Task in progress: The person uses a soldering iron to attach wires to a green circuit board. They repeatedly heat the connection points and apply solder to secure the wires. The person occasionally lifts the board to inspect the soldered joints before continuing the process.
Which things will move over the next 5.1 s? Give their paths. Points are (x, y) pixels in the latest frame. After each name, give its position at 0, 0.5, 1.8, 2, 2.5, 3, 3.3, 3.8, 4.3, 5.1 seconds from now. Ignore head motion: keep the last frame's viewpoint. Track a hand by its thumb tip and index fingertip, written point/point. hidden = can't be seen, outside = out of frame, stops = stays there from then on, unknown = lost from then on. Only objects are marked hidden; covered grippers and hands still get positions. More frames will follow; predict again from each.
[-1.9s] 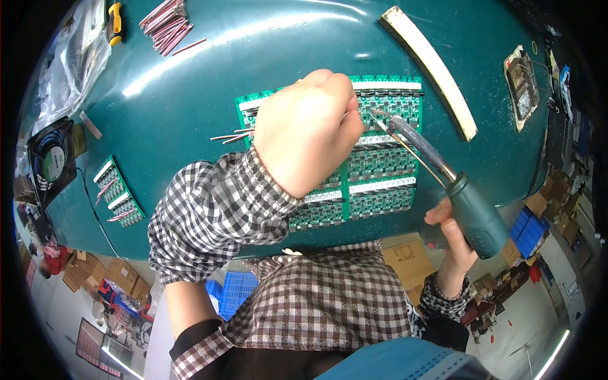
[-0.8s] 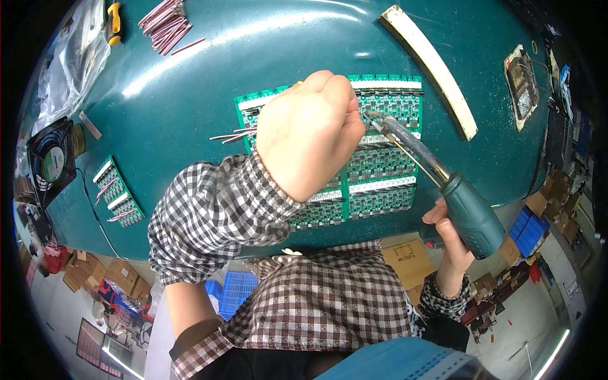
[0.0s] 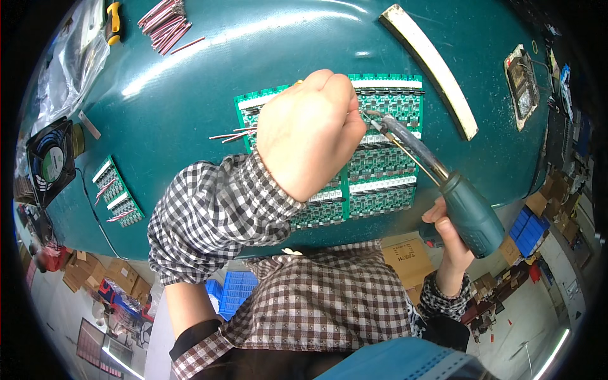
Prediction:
green soldering gun: (461, 196) (460, 196) (533, 208) (508, 215) (481, 212) (480, 207) (482, 209) (462, 213) (539, 194) (481, 208)
left hand: (343, 110)/(345, 106) (344, 110)/(345, 107) (341, 118)/(343, 105) (399, 170)/(399, 147) (410, 129)/(418, 132) (394, 129)/(403, 126) (329, 128)/(332, 113) (337, 113)/(337, 110) (342, 112)/(343, 107) (349, 111)/(348, 109)
right hand: (435, 222)/(441, 191) (434, 222)/(440, 190) (519, 209)/(520, 199) (498, 227)/(488, 205) (473, 235)/(454, 210) (476, 230)/(454, 209) (471, 232)/(456, 206) (444, 235)/(443, 205) (531, 201)/(531, 195) (468, 232)/(459, 205)

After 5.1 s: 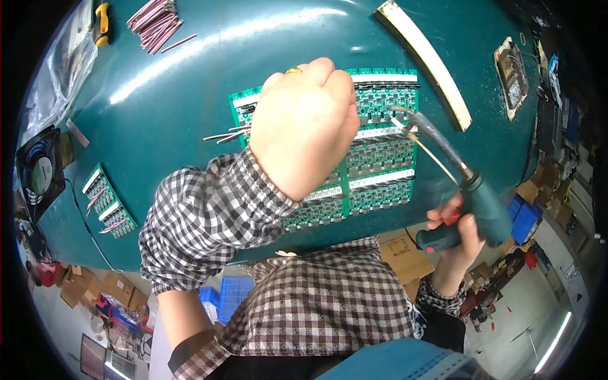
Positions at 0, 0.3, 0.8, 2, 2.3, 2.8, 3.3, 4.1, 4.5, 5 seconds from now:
green soldering gun: (479, 193) (457, 206) (450, 208) (461, 206) (464, 198) (464, 194) (463, 186) stops
right hand: (468, 217)/(456, 192) (427, 229)/(436, 199) (410, 229)/(429, 202) (434, 228)/(437, 202) (443, 224)/(438, 201) (451, 216)/(440, 195) (454, 209)/(440, 192) (452, 204)/(439, 185) (453, 201)/(440, 181) (449, 207)/(440, 186)

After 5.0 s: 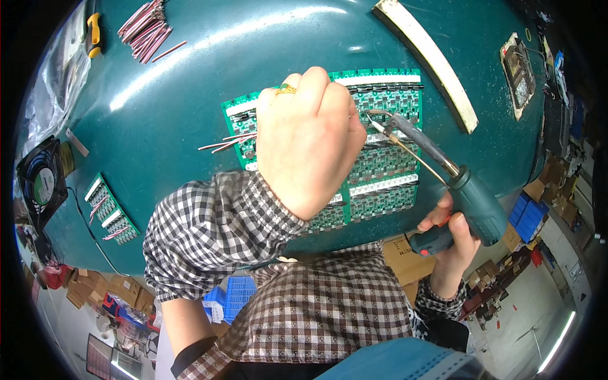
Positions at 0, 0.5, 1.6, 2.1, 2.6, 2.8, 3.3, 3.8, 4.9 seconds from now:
green soldering gun: (469, 191) (464, 194) (462, 197) (461, 198) (534, 216) (560, 255) (528, 205) (513, 200) (466, 208)
right hand: (455, 214)/(446, 190) (445, 218)/(440, 196) (443, 222)/(440, 197) (441, 222)/(440, 197) (520, 234)/(516, 208) (550, 220)/(546, 205) (524, 215)/(510, 200) (518, 216)/(492, 206) (443, 234)/(442, 204)

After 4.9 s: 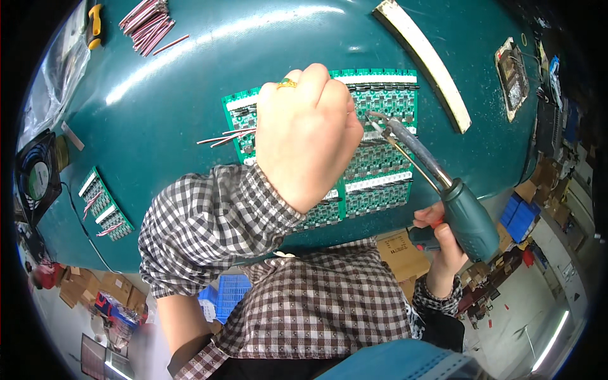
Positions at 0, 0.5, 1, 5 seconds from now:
right hand: (438, 229)/(437, 200) (431, 227)/(434, 198) (430, 222)/(429, 203) (424, 225)/(432, 196)

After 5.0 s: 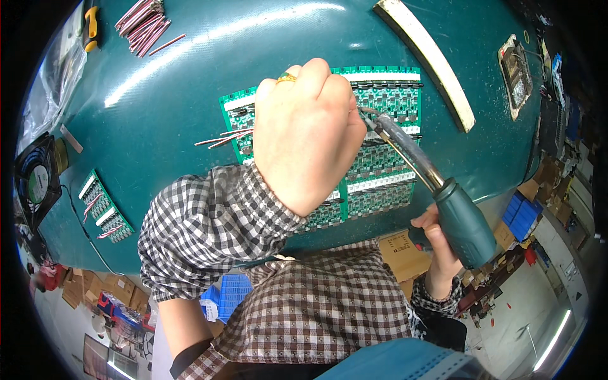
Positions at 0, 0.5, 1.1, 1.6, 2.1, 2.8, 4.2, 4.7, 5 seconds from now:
green soldering gun: (455, 204) (468, 203) (503, 176) (500, 177) (499, 175) hidden (555, 182) (543, 178) (542, 178)
green circuit board panel: (383, 144) (383, 144) (383, 144) (356, 146) (361, 144) (525, 190) (537, 231) (546, 231) (543, 231)
right hand: (427, 226)/(435, 196) (443, 227)/(446, 197) (505, 192)/(482, 176) (503, 194)/(481, 175) (499, 191)/(480, 171) (493, 166)/(484, 135) (501, 157)/(490, 127) stops

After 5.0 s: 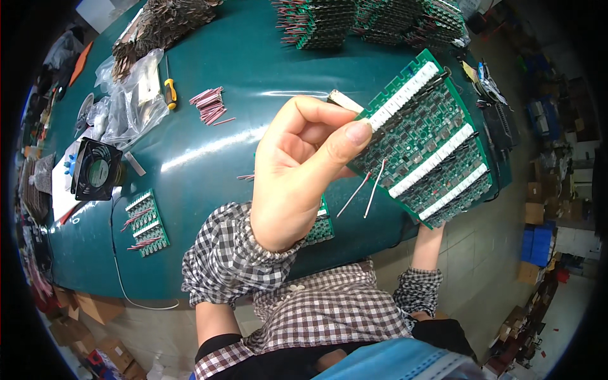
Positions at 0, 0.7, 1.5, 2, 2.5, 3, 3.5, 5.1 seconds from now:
green soldering gun: (501, 169) (488, 178) (455, 183) (440, 188) (435, 196) (478, 193) (477, 185) (434, 210)
green circuit board panel: (425, 147) (414, 155) (363, 184) (349, 188) stops
left hand: (358, 128)/(350, 116) (359, 121)/(355, 119) (342, 142)/(337, 140) (323, 145)/(321, 138) (316, 170)/(315, 159) (312, 171)/(313, 166) (339, 173)/(337, 159) (308, 169)/(309, 161)
right hand: (461, 176)/(445, 159) (457, 190)/(440, 176) (459, 189)/(441, 183) (445, 203)/(422, 193) (434, 210)/(414, 201) (468, 208)/(462, 194) (469, 193)/(462, 185) (425, 225)/(420, 208)

